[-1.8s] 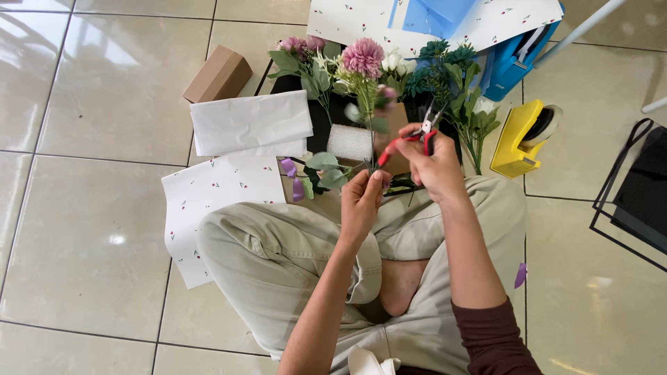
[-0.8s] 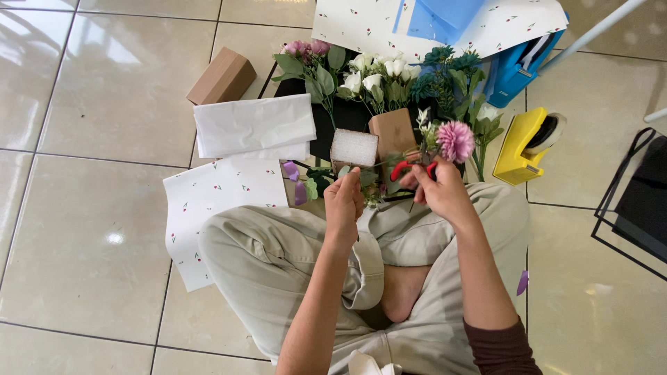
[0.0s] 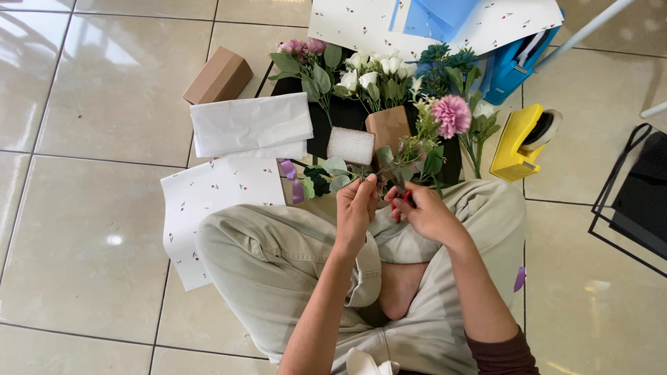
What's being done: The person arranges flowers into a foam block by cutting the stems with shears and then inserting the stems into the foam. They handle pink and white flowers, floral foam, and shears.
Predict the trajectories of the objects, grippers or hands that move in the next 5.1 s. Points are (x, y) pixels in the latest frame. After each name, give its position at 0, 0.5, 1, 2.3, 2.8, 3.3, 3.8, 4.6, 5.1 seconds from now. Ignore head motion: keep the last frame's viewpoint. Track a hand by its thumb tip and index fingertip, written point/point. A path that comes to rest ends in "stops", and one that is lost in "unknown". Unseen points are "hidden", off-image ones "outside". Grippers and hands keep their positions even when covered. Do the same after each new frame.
red-handled cutting pliers: (402, 195) (390, 190) (394, 194) (435, 167) (411, 199) (403, 231) (384, 231) (381, 220) (381, 215)
pink pompom chrysanthemum stem: (450, 116) (471, 130) (461, 138) (497, 172) (480, 142) stops
pink peony stem with leaves: hidden hidden hidden hidden hidden (390, 172) (396, 192) hidden hidden
pink peony stem with leaves: (430, 164) (435, 178) (442, 171) (474, 182) (451, 173) stops
dark green bouquet base stem: (370, 179) (372, 184) (374, 183) (382, 193) (360, 181) (359, 179) (361, 187) (362, 190) (363, 194)
left hand: (373, 177)/(376, 199) (381, 182)/(382, 202) (387, 184)/(387, 203) (381, 190)/(388, 212) (351, 174)/(371, 190) (351, 177)/(370, 172) (355, 181)/(371, 202) (352, 188)/(360, 211) (356, 193)/(357, 218)
right hand: (392, 198)/(386, 199) (382, 196)/(388, 201) (379, 208)/(391, 208) (419, 176)/(427, 179) (390, 202)/(390, 197) (381, 221)/(377, 217) (371, 236)/(361, 228) (369, 224)/(356, 223) (365, 208)/(366, 223)

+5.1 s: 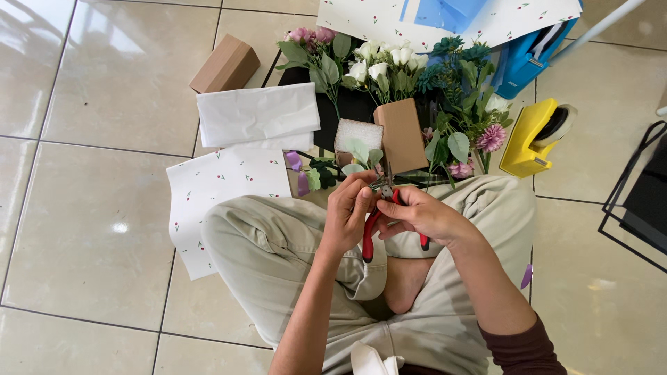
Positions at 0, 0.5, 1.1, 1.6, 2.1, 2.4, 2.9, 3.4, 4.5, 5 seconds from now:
red-handled cutting pliers: (390, 208) (395, 207) (388, 172) (387, 169) (513, 136) (507, 152) (513, 142) (542, 122) hidden (506, 159)
white foam block in cardboard sleeve: (359, 141) (359, 141) (359, 141) (359, 141) (359, 141) (359, 141) (361, 91) (345, 113) (356, 106) (352, 114)
pink pompom chrysanthemum stem: (491, 138) (491, 138) (491, 138) (491, 138) (491, 138) (491, 138) (491, 138) (491, 138) hidden (481, 121)
pink peony stem with leaves: hidden hidden (458, 95) (437, 127) (427, 146) stops
pink peony stem with leaves: (461, 169) (461, 169) (461, 169) (461, 169) (461, 169) (461, 169) (461, 169) (461, 169) (461, 169) (467, 99)
dark green bouquet base stem: (373, 186) (376, 186) hidden hidden (298, 145) (303, 153) (300, 158) stops
left hand: (365, 185)/(365, 211) (370, 185)/(369, 206) (377, 178)/(379, 202) (347, 197)/(364, 209) (305, 156)/(293, 144) (318, 153)/(298, 140) (368, 141)/(327, 110) (357, 154)/(317, 137) (361, 159)/(346, 119) (386, 164)/(378, 145)
right hand: (373, 201)/(373, 217) (373, 209)/(373, 212) (379, 186)/(387, 192) (380, 186)/(380, 187) (514, 126)/(518, 111) (504, 137)/(520, 138) (504, 146)/(515, 142) (532, 137)/(552, 124) (461, 126)/(472, 113) (535, 117)/(530, 114)

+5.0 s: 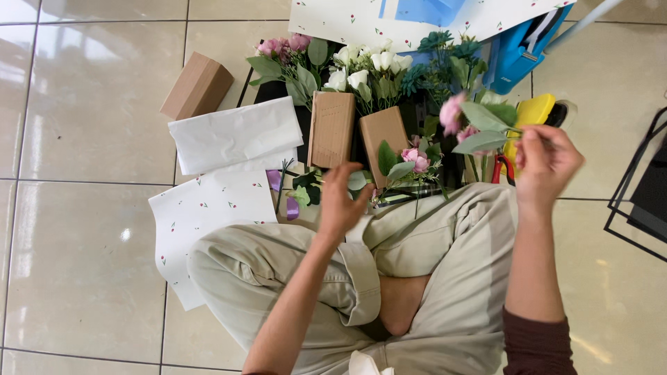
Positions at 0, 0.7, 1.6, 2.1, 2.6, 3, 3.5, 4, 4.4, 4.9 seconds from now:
white foam block in cardboard sleeve: (331, 129) (331, 129) (331, 129) (331, 129) (331, 129) (331, 132) (313, 126) (297, 205) (333, 201) (236, 213)
pink pompom chrysanthemum stem: (469, 136) hidden (356, 256) (332, 215) stops
pink peony stem with leaves: (452, 114) (381, 191) (464, 132) (402, 183) (375, 191) (430, 125) (434, 135) (356, 148) (471, 126) (332, 113)
left hand: (371, 187)/(362, 166) (395, 219)/(385, 172) (386, 239)/(386, 224) (385, 213)/(391, 166) (367, 193)/(367, 162) (341, 150)/(307, 134) (332, 153)/(289, 126) (325, 235)/(271, 198) (353, 229)/(314, 193) (279, 224)/(205, 216)
right hand: (528, 131)/(522, 128) (405, 225)/(402, 222) (444, 218)/(438, 200) (405, 226)/(408, 216) (391, 222)/(386, 215) (416, 185)/(412, 177) (406, 193)/(402, 185) (347, 190)/(352, 202) (411, 175)/(409, 176) (353, 164)/(353, 156)

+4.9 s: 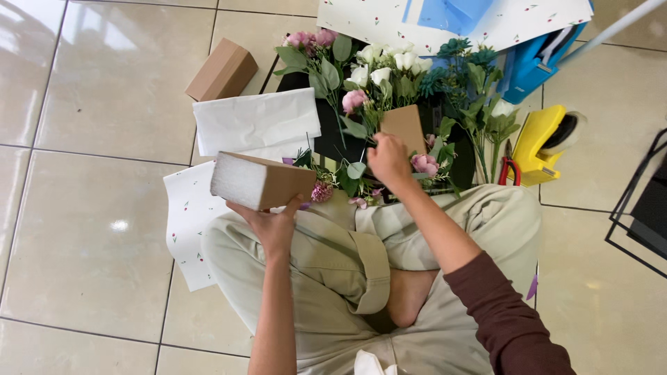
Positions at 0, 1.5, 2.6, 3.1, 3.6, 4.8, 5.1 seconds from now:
white foam block in cardboard sleeve: (261, 182) (345, 186) (342, 187) (338, 188) (337, 191) (330, 180) (330, 178)
pink pompom chrysanthemum stem: (321, 191) (383, 160) (378, 133) (364, 143) (349, 140) (291, 132) (299, 124)
left hand: (299, 200)/(229, 185) (372, 212)/(321, 184) (358, 211)/(338, 168) (355, 213)/(336, 169) (353, 206)/(336, 168) (315, 163)/(314, 163) (320, 163)/(318, 161)
right hand: (369, 153)/(369, 146) (361, 170)/(367, 170) (349, 161)/(357, 164) (347, 158)/(354, 161) (331, 166)/(342, 170) (448, 138)/(451, 132) (399, 208)/(397, 209)

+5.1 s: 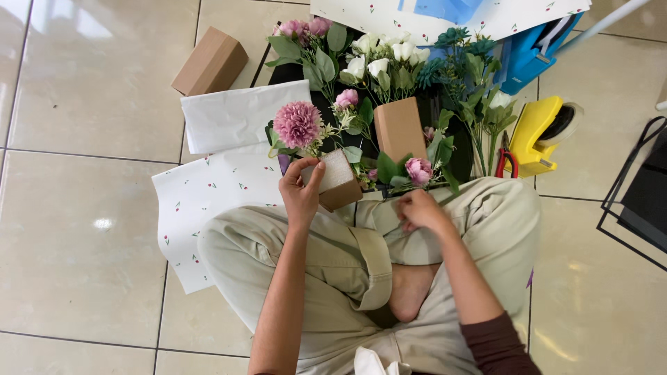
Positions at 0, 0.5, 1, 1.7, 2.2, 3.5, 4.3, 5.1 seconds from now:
white foam block in cardboard sleeve: (333, 179) (334, 184) (338, 187) (339, 187) (341, 187) (341, 187) (313, 169) (273, 164)
pink pompom chrysanthemum stem: (298, 124) (305, 131) (329, 134) (333, 134) (337, 138) (324, 115) (249, 106) (165, 169)
pink peony stem with leaves: (419, 171) (423, 169) (400, 153) (396, 150) (389, 159) (381, 132) (306, 79) (181, 94)
light pink blossom sprig: (429, 133) (429, 133) (429, 133) (429, 133) (429, 133) (429, 133) (444, 147) (305, 185)
left hand: (322, 164)/(319, 162) (326, 167)/(322, 165) (336, 171)/(332, 168) (337, 172)/(333, 168) (338, 174)/(335, 171) (351, 189)/(329, 163) (326, 180)/(277, 152) (292, 166)/(228, 178)
right hand: (401, 207)/(398, 207) (392, 184)/(393, 193) (366, 166)/(369, 163) (367, 168)/(367, 158) (359, 173)/(368, 176) (419, 175)/(427, 177) (426, 177)/(435, 172) (371, 155)/(372, 130)

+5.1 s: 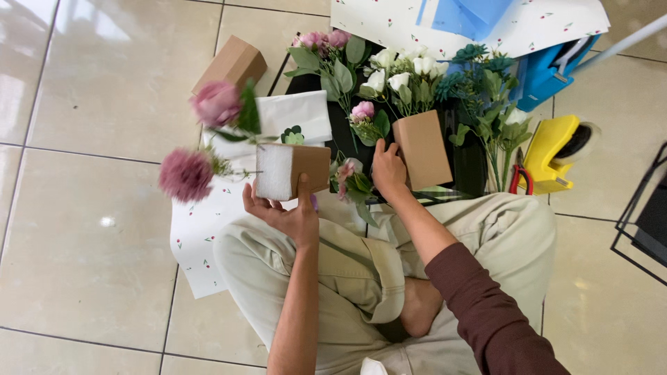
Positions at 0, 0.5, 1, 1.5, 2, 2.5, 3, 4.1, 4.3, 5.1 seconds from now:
white foam block in cardboard sleeve: (292, 172) (362, 170) (384, 159) (379, 188) hidden hidden hidden (370, 152) (385, 159) (391, 166)
pink pompom chrysanthemum stem: (187, 174) (293, 118) (381, 109) (411, 121) (401, 113) (404, 118) (405, 117) (355, 85) (392, 105) (401, 116)
pink peony stem with leaves: (217, 104) (359, 76) (443, 91) (460, 120) (453, 115) (454, 119) (454, 119) (419, 79) (448, 108) (459, 121)
pink peony stem with leaves: (363, 111) (434, 107) (502, 192) (393, 163) (369, 164) (357, 147) (353, 147) (314, 124) (347, 135) (357, 144)
light pink blossom sprig: (347, 177) (347, 177) (347, 177) (347, 177) (347, 177) (347, 177) (347, 177) (468, 192) (518, 189) (445, 193)
left hand: (310, 175)/(247, 185) (375, 186)/(314, 155) (390, 175)/(368, 135) (390, 184)/(386, 162) (378, 181)/(374, 184) (375, 182)/(379, 173) (379, 177)/(374, 184) (377, 173)/(352, 137) (394, 178)/(371, 163) (414, 182)/(381, 157)
right hand: (384, 165)/(386, 140) (417, 162)/(421, 158) (438, 194)/(440, 193) (382, 156)/(390, 168) (359, 161)/(380, 179) (359, 157)/(362, 166) (373, 159)/(378, 169) (430, 209)/(428, 216) (432, 184)/(433, 183) (405, 177)/(411, 169)

